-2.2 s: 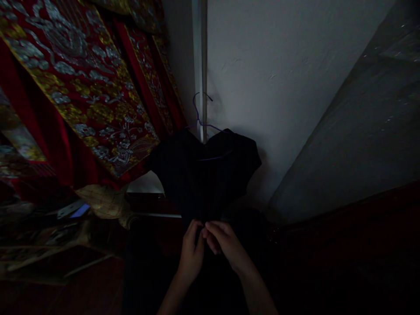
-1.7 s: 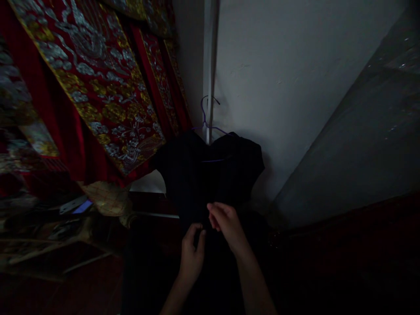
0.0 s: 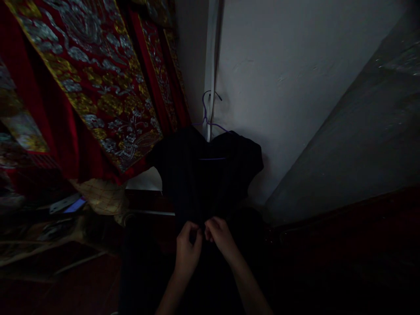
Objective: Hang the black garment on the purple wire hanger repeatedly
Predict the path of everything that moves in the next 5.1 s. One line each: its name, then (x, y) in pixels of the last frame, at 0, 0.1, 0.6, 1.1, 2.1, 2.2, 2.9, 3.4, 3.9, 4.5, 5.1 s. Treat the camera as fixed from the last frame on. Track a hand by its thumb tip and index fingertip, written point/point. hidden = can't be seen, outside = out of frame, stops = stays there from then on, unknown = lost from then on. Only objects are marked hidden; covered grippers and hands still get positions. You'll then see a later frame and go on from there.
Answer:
black garment: (203, 201) (203, 202) (206, 201) (211, 204) (202, 199) (199, 203) (201, 249) (201, 218) (197, 223) (194, 221) (214, 209)
left hand: (200, 229)/(201, 234) (198, 229)/(199, 233) (213, 231)/(212, 236) (204, 176)/(206, 164) unknown
right hand: (205, 222)/(207, 229) (203, 225)/(204, 232) (220, 167)/(218, 174) (217, 147)/(215, 154) (208, 200)/(206, 206) (204, 203)/(204, 209) (202, 207)/(200, 204) (227, 150)/(224, 143) (223, 163)/(224, 168) (213, 166)/(214, 172) (261, 137)/(258, 134)

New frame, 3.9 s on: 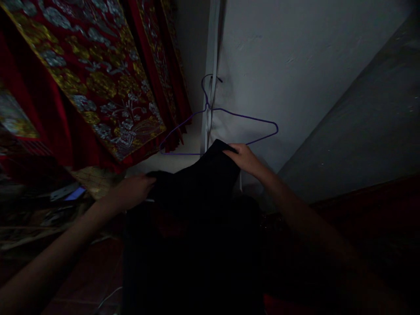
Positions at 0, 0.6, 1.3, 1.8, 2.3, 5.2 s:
black garment: (197, 210) (193, 208) (213, 197) (214, 199) (208, 195) (187, 196)
purple wire hanger: (210, 121) (210, 121) (210, 121) (207, 107) (204, 108) (221, 111)
right hand: (223, 151)/(224, 157) (213, 154)/(214, 161) (264, 125)/(261, 121) unknown

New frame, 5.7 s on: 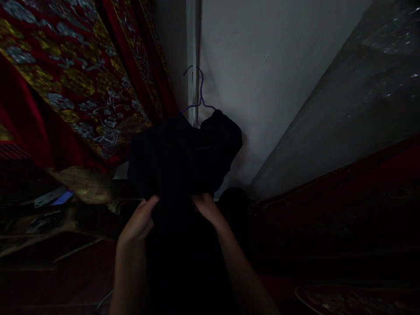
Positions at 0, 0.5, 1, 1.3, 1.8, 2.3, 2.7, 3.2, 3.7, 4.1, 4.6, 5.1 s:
black garment: (178, 192) (184, 190) (195, 186) (193, 184) (199, 183) (199, 186) (187, 177) (190, 203) (192, 220) (201, 219) (206, 228) (197, 218)
left hand: (161, 194)/(159, 193) (149, 188)/(140, 183) (194, 204)/(197, 207) (197, 203)/(199, 206) (199, 196)/(198, 202) (198, 136)/(201, 136) (115, 121)/(119, 125) (151, 176)/(152, 173) (190, 184)/(192, 186) (192, 186)/(195, 172) (196, 236)/(194, 225) (169, 205)/(174, 208)
right hand: (192, 196)/(194, 207) (195, 204)/(198, 211) (193, 197)/(194, 206) (195, 184)/(196, 192) (209, 117)/(208, 129) (205, 131)/(204, 142) (202, 171)/(203, 178) (208, 186)/(210, 196) (196, 201)/(197, 186) (203, 191)/(199, 190) unknown

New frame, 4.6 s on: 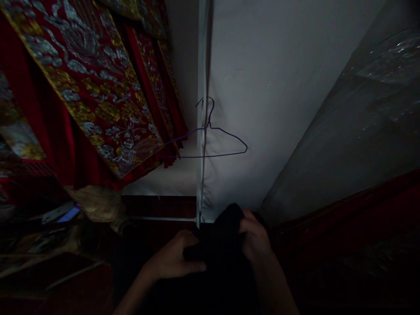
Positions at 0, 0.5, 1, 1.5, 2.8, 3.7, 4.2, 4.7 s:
black garment: (217, 258) (207, 245) (201, 254) (188, 230) (218, 220) (223, 217) (226, 212) hidden
purple wire hanger: (207, 136) (207, 136) (207, 136) (207, 136) (208, 129) (207, 130) (218, 121) hidden
left hand: (206, 268)/(203, 254) (178, 229)/(183, 231) (163, 203)/(164, 206) (149, 186)/(146, 190) (170, 141)/(170, 138) (168, 141)/(172, 138) (171, 140)/(174, 136) (186, 138)/(193, 136)

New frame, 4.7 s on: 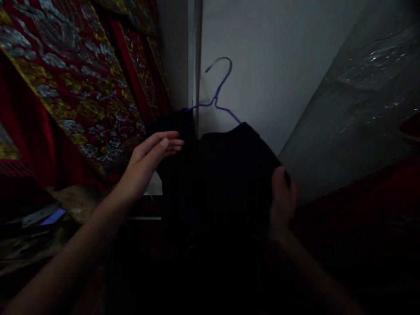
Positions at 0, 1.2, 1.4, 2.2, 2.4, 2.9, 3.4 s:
black garment: hidden (184, 194) (194, 201) (195, 204) stops
purple wire hanger: hidden (180, 110) (191, 117) (190, 131) stops
left hand: (171, 138)/(180, 136) (161, 173)/(168, 158) (184, 189)/(191, 176) (190, 214)/(181, 200) (190, 216)/(181, 204) (190, 219)/(185, 208) (195, 223)/(195, 214)

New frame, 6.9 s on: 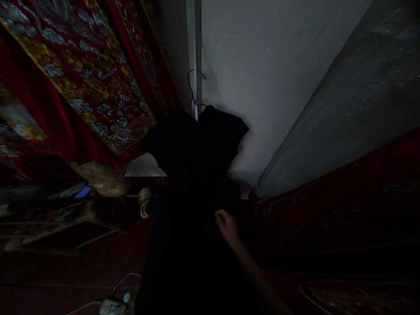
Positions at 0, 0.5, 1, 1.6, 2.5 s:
small dark brooch: hidden hidden (119, 252) (190, 208) (198, 212)
right hand: (216, 216)/(215, 218) (218, 216)/(216, 219) (204, 216)/(201, 219) (195, 216)/(197, 216) (199, 215)/(201, 215)

